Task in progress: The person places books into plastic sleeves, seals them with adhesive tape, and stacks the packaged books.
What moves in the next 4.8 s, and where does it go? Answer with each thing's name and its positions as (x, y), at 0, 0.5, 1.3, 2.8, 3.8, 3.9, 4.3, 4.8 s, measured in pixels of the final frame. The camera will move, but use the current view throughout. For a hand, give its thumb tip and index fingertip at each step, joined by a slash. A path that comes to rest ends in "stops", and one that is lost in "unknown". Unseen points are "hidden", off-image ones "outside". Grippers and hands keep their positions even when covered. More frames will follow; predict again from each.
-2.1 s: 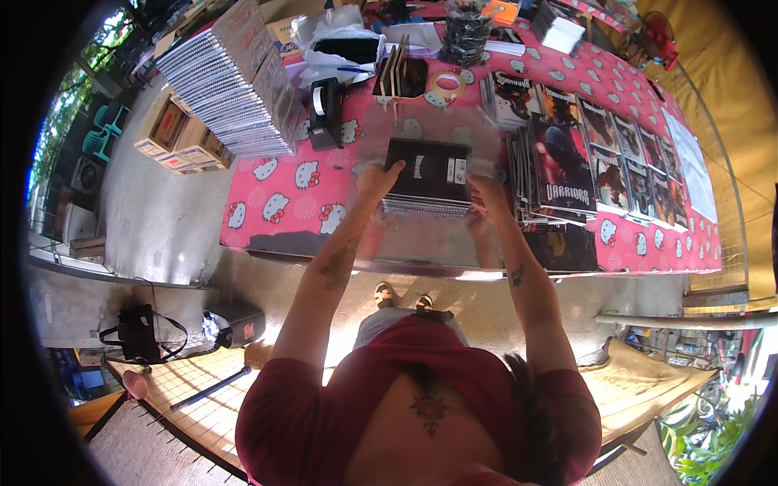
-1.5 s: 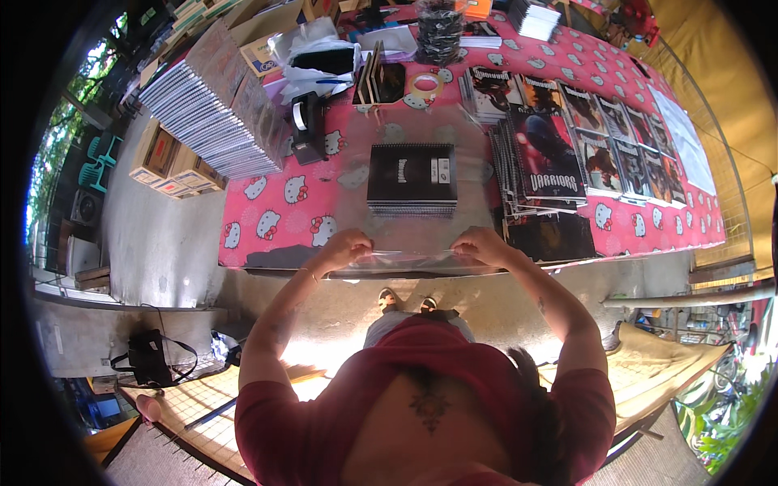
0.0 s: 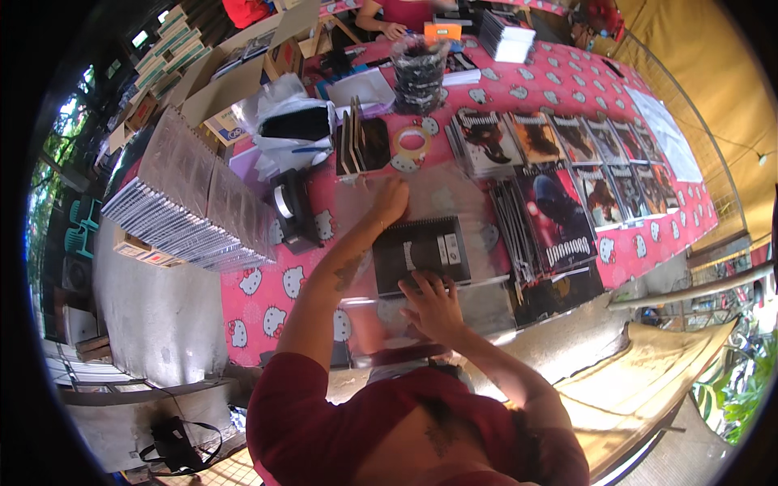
stack of black spiral notebooks: (421, 254) (421, 254) (421, 254) (421, 254) (421, 254) (421, 254) (419, 255) (394, 245)
clear plastic wrapping sheet: (421, 243) (422, 238) (418, 237) (422, 252) (423, 251) (421, 252) (418, 254) (393, 240)
left hand: (407, 190)/(406, 187) (412, 188)/(413, 181) (417, 198)/(416, 195) (357, 263)/(344, 246) (401, 256)/(400, 261) (425, 256)/(417, 265) (427, 280)/(407, 280) (352, 263)/(349, 245)
right hand: (406, 313)/(404, 283) (411, 310)/(407, 281) (408, 314)/(404, 282) (445, 291)/(442, 265) (444, 294)/(441, 269) (444, 294)/(441, 269) (431, 280)/(434, 257) (432, 188)/(432, 197)

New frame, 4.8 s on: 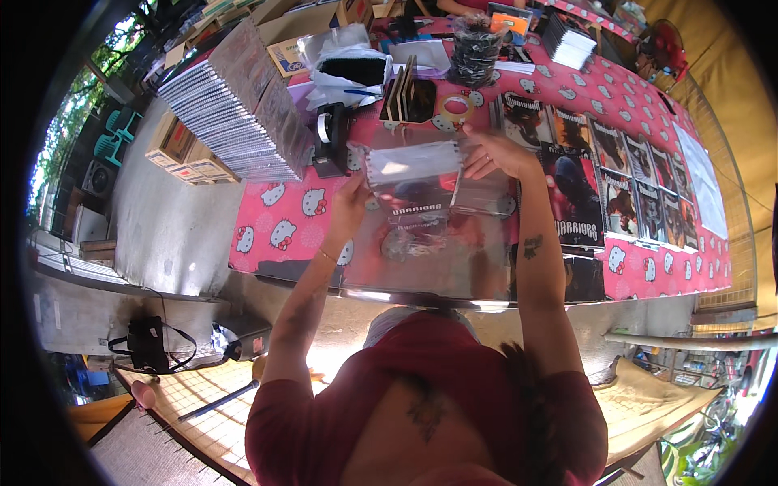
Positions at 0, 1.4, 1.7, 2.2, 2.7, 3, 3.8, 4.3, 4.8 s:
stack of black spiral notebooks: (416, 185) (408, 181) (411, 184) (415, 195) (426, 188) (426, 193) stops
clear plastic wrapping sheet: (416, 180) (406, 175) (409, 177) (417, 185) (427, 178) (426, 184) stops
left hand: (372, 191)/(373, 174) (359, 148)/(362, 137) (380, 142)/(386, 131) (435, 167)/(439, 160) (425, 120)/(422, 114) (406, 163)/(418, 144) (414, 174)/(412, 151) (416, 135)/(417, 138) (328, 154)/(329, 157)
right hand: (463, 139)/(462, 152) (385, 179)/(391, 143) (403, 181)/(405, 147) (439, 216)/(428, 182) (439, 131)/(434, 127) (431, 139)/(428, 126) (438, 180)/(439, 162) (440, 166)/(443, 152) (445, 161)/(448, 143)

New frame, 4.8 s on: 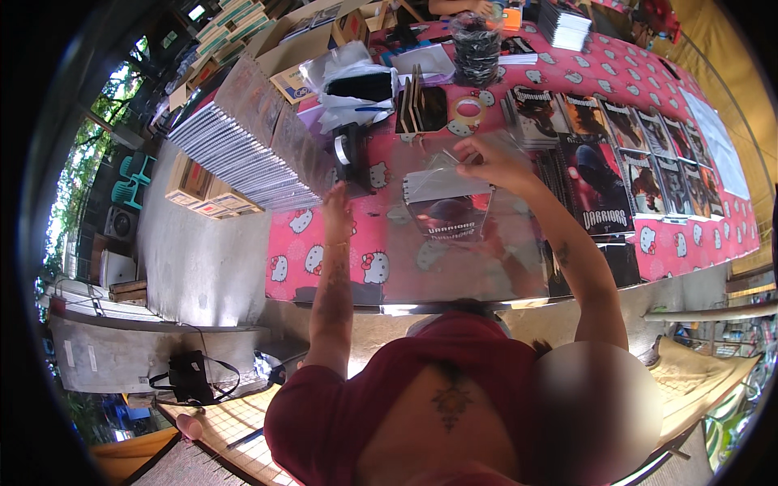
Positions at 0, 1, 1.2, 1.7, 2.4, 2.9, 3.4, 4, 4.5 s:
stack of black spiral notebooks: (447, 205) (450, 201) (447, 208) (462, 189) (447, 205) (444, 201) (454, 206) stops
clear plastic wrapping sheet: (447, 199) (451, 195) (448, 206) (464, 179) (443, 201) (439, 197) (451, 195) (454, 198) (455, 190)
left hand: (342, 182)/(343, 184) (449, 167)/(446, 153) (461, 202)/(448, 160) (407, 235)/(389, 200) (339, 174)/(338, 177) (353, 181)/(350, 173) (403, 172)/(406, 169) (466, 182)/(465, 150) (426, 172)/(432, 159)
right hand: (459, 170)/(458, 150) (459, 169)/(461, 140) (448, 215)/(448, 188) (479, 209)/(482, 182) (425, 201)/(424, 177) (416, 203)/(420, 177) (493, 192)/(516, 140) (470, 221)/(459, 188) (460, 144)/(460, 121)

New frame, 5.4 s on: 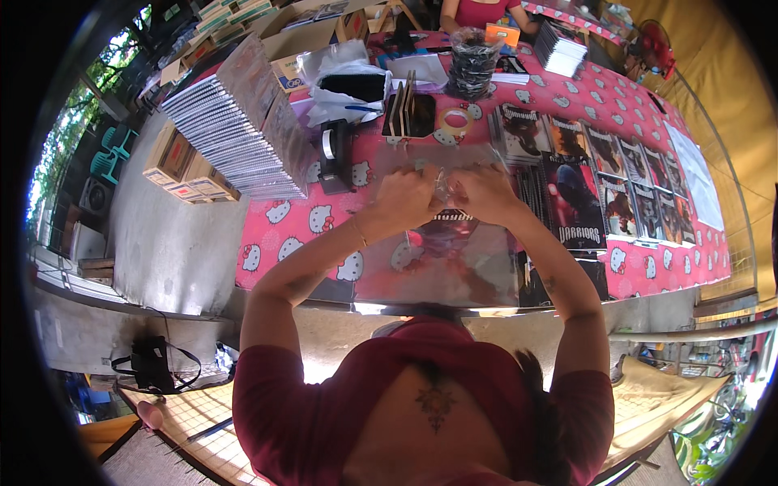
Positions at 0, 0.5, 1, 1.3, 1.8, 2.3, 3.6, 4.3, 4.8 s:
stack of black spiral notebooks: (440, 209) (443, 205) (445, 208) (444, 210) (440, 211) (425, 183) (201, 53) stops
clear plastic wrapping sheet: (440, 204) (443, 200) (447, 204) (446, 206) (441, 209) (426, 180) (201, 53) stops
stack of black spiral notebooks: (571, 205) (571, 205) (571, 205) (571, 205) (571, 205) (571, 205) (573, 204) (413, 210) (285, 240)
left hand: (432, 198)/(431, 173) (431, 158)/(434, 161) (328, 176)/(330, 175) (328, 172)/(329, 171) (427, 182)/(437, 188) (385, 192)/(371, 171) (551, 225)/(538, 214) (398, 232)/(375, 197) (290, 261)/(274, 237)
right hand: (452, 200)/(456, 182) (455, 189)/(456, 172) (459, 186)/(459, 174) (459, 187)/(457, 175) (453, 187)/(457, 164) (455, 172)/(455, 158) (595, 196)/(589, 191) (483, 199)/(469, 176) (300, 248)/(310, 197)

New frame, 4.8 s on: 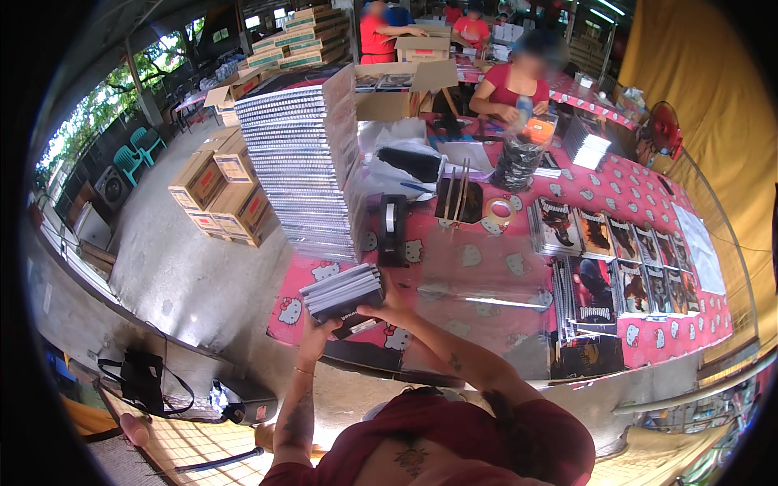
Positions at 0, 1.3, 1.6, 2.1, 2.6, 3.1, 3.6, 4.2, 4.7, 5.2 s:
stack of black spiral notebooks: (345, 301) (349, 297) (401, 293) (491, 302) (487, 298) stops
clear plastic wrapping sheet: (479, 298) (479, 298) (479, 298) (479, 298) (479, 298) (518, 319) (521, 315) (509, 298) (509, 297) (517, 288)
left hand: (340, 322)/(325, 296) (351, 307)/(336, 268) (383, 289)/(368, 274) (481, 294)/(454, 299) (474, 289)/(445, 288) (444, 365)/(441, 358) (439, 347)/(437, 341) (450, 291)/(444, 300) (441, 288)/(432, 298) (450, 285)/(434, 296)
right hand: (357, 311)/(370, 264) (356, 308)/(363, 268) (442, 292)/(453, 272) (519, 296)/(518, 306) (516, 301)/(515, 307) (507, 368)/(505, 363) (506, 362)/(508, 353) (519, 309)/(519, 307) (523, 318)/(526, 311) (495, 337)/(503, 312)

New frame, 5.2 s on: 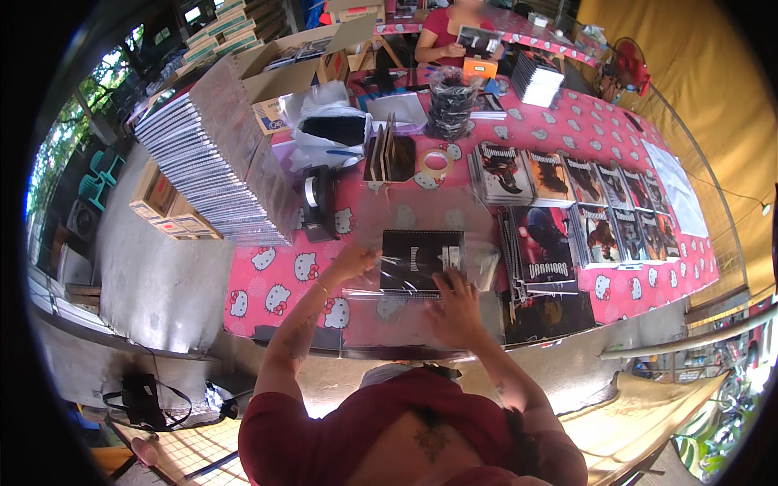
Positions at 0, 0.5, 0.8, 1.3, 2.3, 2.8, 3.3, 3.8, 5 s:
left hand: (382, 253)/(369, 267) (368, 256)/(363, 269) (357, 259)/(358, 262) (361, 238)/(360, 237) (429, 198)/(430, 195) (425, 205)/(429, 195) (433, 271)/(432, 269) (426, 267)/(427, 269) (291, 245)/(285, 245)
right hand: (433, 305)/(439, 278) (484, 291)/(501, 265) (486, 280)/(496, 269) (406, 310)/(418, 280) (413, 313)/(418, 280) (410, 314)/(413, 280) (408, 310)/(410, 281) (418, 299)/(423, 270) (440, 304)/(442, 280)

